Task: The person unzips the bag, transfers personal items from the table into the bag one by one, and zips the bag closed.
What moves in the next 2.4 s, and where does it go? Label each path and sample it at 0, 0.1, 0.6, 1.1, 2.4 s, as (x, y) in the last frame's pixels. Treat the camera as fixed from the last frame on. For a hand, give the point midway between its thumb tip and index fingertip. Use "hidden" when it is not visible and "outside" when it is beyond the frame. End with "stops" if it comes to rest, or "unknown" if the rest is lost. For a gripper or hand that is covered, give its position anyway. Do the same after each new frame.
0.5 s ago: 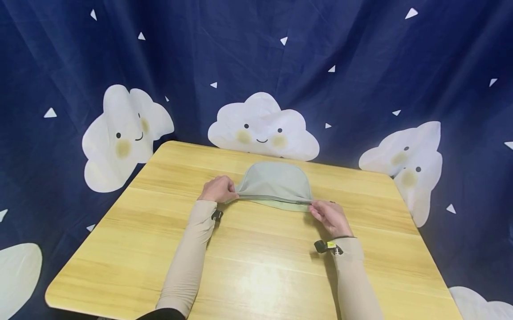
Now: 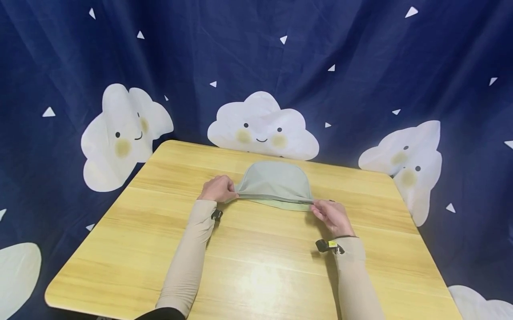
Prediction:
right hand: (314, 204) (314, 204) (317, 204) (321, 204) (328, 204)

